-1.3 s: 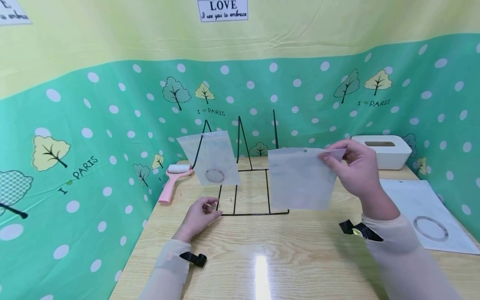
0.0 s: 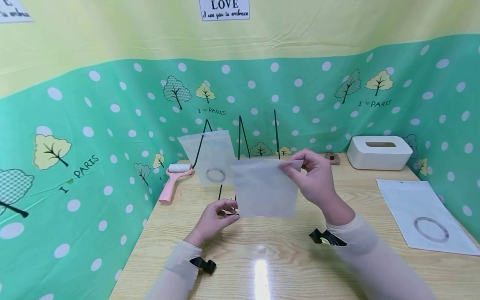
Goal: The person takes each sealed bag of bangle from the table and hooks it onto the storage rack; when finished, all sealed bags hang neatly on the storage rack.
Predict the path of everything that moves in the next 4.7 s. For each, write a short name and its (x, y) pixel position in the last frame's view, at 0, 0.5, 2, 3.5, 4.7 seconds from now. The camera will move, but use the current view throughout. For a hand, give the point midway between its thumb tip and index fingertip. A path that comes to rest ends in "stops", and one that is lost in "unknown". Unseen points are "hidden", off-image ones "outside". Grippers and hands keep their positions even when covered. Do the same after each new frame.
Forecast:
translucent sealed bag with pale bangle: (266, 188) (258, 190) (240, 188) (241, 174) (241, 159)
left hand: (236, 213) (234, 216) (217, 212) (218, 192) (219, 176)
right hand: (283, 167) (271, 169) (257, 170) (256, 155) (257, 139)

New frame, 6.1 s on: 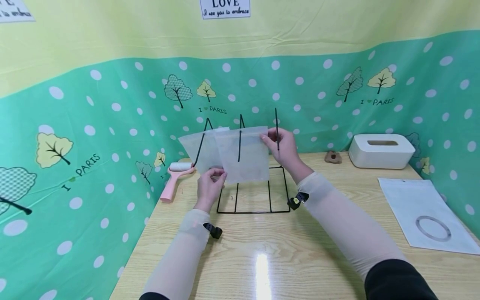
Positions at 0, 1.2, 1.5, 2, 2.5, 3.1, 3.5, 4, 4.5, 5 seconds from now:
left hand: (223, 173) (221, 174) (219, 176) (216, 181) (213, 192) (215, 202) (216, 206) stops
right hand: (260, 136) (266, 136) (275, 138) (295, 141) (319, 138) (353, 129) (366, 126) (380, 127) (399, 133) (403, 146)

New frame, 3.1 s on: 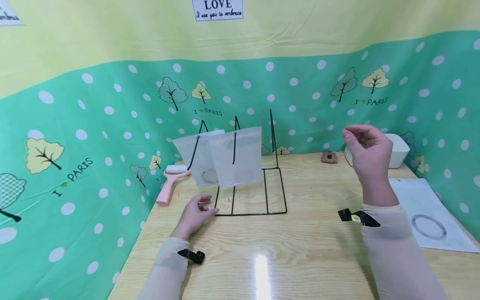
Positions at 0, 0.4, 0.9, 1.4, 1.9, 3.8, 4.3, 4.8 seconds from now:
translucent sealed bag with dark bangle: (423, 212) (423, 212) (423, 212) (423, 212) (423, 212) hidden hidden (398, 215)
right hand: (346, 129) (359, 126) (374, 127) (392, 132) (397, 145) unknown

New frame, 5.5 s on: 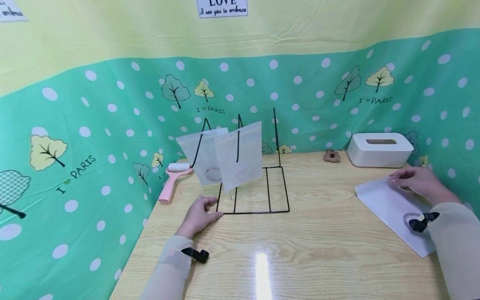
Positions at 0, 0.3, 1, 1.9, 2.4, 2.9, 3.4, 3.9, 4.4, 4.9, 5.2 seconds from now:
translucent sealed bag with dark bangle: (397, 211) (390, 206) (381, 187) (361, 164) (358, 168) (349, 164) (341, 167) (336, 166) (326, 169) (313, 173) (305, 175)
left hand: (217, 207) (216, 207) (217, 207) (217, 207) (217, 207) (216, 207) (216, 208) (216, 207) (222, 207) (235, 207) (244, 205)
right hand: (391, 181) (391, 175) (398, 154) (391, 141) (390, 139) (390, 138) (382, 141) (378, 141) (365, 143) (349, 146) (338, 147)

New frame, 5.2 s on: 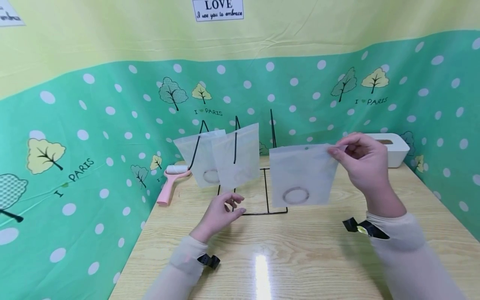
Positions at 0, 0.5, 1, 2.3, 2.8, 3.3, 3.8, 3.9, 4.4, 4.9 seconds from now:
translucent sealed bag with dark bangle: (302, 176) (289, 177) (278, 180) (274, 171) (273, 165) (272, 157) (271, 153) (271, 153) (272, 153) (275, 151)
left hand: (242, 207) (253, 205) (253, 205) (249, 192) (248, 185) (247, 179) (247, 175) stops
right hand: (334, 148) (318, 152) (303, 156) (296, 145) (295, 137) (292, 129) stops

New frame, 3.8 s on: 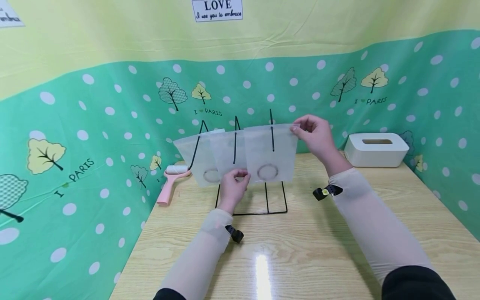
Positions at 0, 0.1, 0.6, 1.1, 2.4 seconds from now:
left hand: (247, 175) (247, 174) (248, 174) (250, 174) (237, 185)
right hand: (291, 125) (291, 125) (291, 124) (292, 126) (305, 139)

